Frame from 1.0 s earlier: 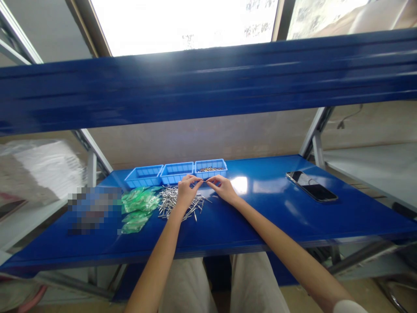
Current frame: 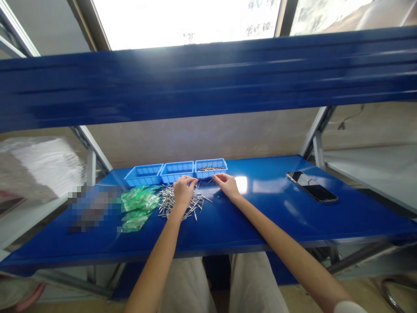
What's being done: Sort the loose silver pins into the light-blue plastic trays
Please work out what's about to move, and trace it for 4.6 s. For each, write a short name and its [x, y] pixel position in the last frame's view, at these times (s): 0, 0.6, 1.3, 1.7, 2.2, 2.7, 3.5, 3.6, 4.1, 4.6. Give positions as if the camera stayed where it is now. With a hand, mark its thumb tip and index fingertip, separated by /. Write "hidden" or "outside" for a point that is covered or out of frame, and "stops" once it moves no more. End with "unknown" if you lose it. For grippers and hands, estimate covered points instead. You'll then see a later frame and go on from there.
silver pin: hidden hidden [205, 188] [208, 183] [207, 179] [206, 179] hidden hidden hidden hidden
left hand: [197, 180]/[198, 181] [198, 182]/[196, 183] [203, 186]/[205, 186] [206, 186]/[207, 185] [206, 186]/[205, 186] [203, 179]/[202, 180] [199, 184]/[200, 182] [202, 187]/[203, 184] [201, 188]/[202, 189] [204, 189]/[206, 189]
right hand: [213, 175]/[213, 178] [213, 175]/[211, 170] [208, 189]/[208, 188] [208, 185]/[208, 186] [209, 180]/[208, 180] [208, 181]/[208, 182] [216, 171]/[216, 167] [214, 174]/[213, 169] [218, 178]/[213, 176] [212, 185]/[207, 181]

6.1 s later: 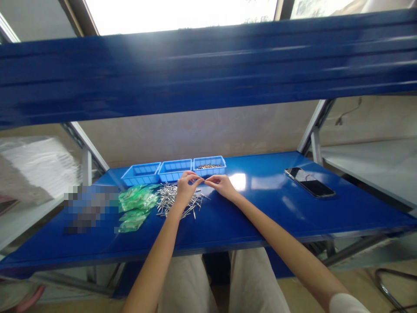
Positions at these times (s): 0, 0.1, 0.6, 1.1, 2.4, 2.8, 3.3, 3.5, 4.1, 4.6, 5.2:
silver pin: hidden hidden hidden hidden hidden [193, 186] [200, 179] [204, 180] [205, 177] [203, 177] [204, 180]
left hand: [204, 179]/[202, 179] [201, 176]/[199, 177] [186, 175]/[186, 176] [189, 181]/[189, 182] [186, 189]/[187, 189] [192, 187]/[191, 188] [199, 180]/[198, 181] [204, 183]/[204, 183] [204, 180]/[203, 180] [202, 177]/[200, 179] [207, 184]/[203, 187]
right hand: [205, 182]/[205, 182] [205, 182]/[205, 183] [212, 177]/[210, 176] [212, 173]/[210, 166] [213, 178]/[208, 174] [213, 178]/[207, 175] [207, 180]/[204, 177] [205, 181]/[204, 180] [208, 176]/[206, 174] [206, 179]/[204, 180] [205, 182]/[204, 182]

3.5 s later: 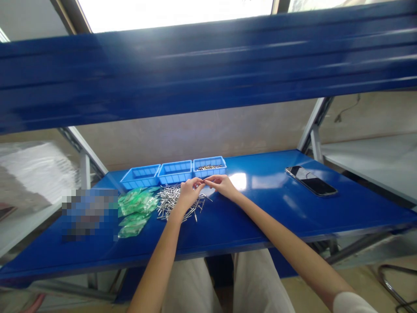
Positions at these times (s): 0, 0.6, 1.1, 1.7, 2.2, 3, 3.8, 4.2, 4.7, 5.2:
left hand: [204, 184]/[205, 184] [204, 181]/[203, 182] [202, 178]/[200, 180] [208, 185]/[203, 188] [191, 175]/[192, 179] [206, 182]/[206, 181] [203, 179]/[203, 181] [193, 176]/[195, 177] [181, 172]/[185, 174] [180, 171]/[185, 174]
right hand: [206, 182]/[204, 181] [208, 177]/[207, 175] [206, 180]/[204, 181] [205, 183]/[205, 184] [209, 178]/[208, 177] [209, 177]/[207, 178] [209, 177]/[207, 177] [211, 178]/[209, 178] [204, 188]/[202, 180] [204, 217]/[195, 195]

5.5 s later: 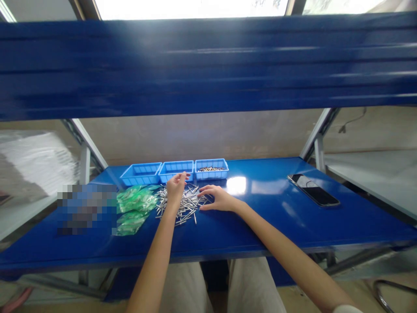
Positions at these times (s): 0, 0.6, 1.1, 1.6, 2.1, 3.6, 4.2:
left hand: [186, 172]/[190, 176] [205, 184]/[206, 188] [199, 216]/[201, 196] [217, 206]/[218, 202] [213, 192]/[215, 193] [184, 165]/[185, 164] [192, 175]/[192, 176]
right hand: [201, 210]/[197, 198] [204, 200]/[202, 192] [206, 197]/[207, 191] [211, 187]/[209, 187] [213, 179]/[211, 186] [204, 201]/[201, 191] [208, 195]/[209, 194]

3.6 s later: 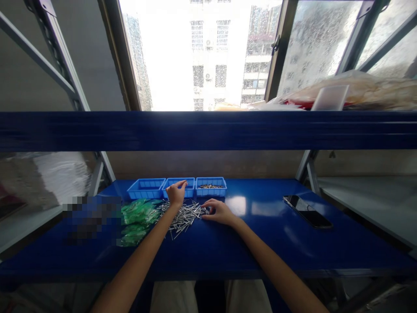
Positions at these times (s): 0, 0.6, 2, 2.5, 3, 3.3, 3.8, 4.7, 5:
silver pin: hidden hidden hidden hidden hidden [201, 212] [201, 210] [203, 200] [204, 199]
left hand: [187, 182]/[187, 181] [193, 191]/[193, 193] [184, 186]/[184, 185] [190, 192]/[191, 190] [198, 198]/[198, 201] [201, 203]/[201, 205] [203, 211]/[203, 211] [201, 199]/[199, 199] [202, 202]/[201, 203]
right hand: [203, 219]/[201, 208] [207, 212]/[208, 211] [206, 209]/[204, 206] [200, 219]/[199, 208] [201, 217]/[201, 214] [202, 214]/[202, 213] [202, 212]/[203, 212] [206, 202]/[206, 202] [207, 199]/[207, 197]

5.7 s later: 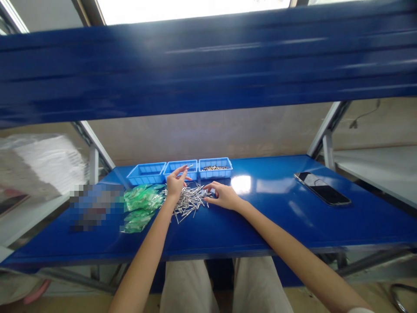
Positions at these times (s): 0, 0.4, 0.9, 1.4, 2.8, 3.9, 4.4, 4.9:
silver pin: hidden hidden [206, 193] [207, 182] hidden hidden hidden hidden
silver pin: hidden hidden hidden hidden hidden [206, 194] [207, 180] [205, 183]
left hand: [189, 170]/[186, 165] [191, 172]/[191, 169] [199, 177]/[200, 178] [205, 184]/[205, 184] [185, 170]/[185, 167] [196, 175]/[194, 168] [204, 183]/[203, 183] [205, 182]/[204, 182]
right hand: [205, 200]/[204, 191] [207, 207]/[204, 194] [210, 197]/[205, 194] [209, 185]/[207, 183] [206, 199]/[205, 195] [209, 194]/[208, 193] [210, 182]/[209, 181] [207, 185]/[206, 184]

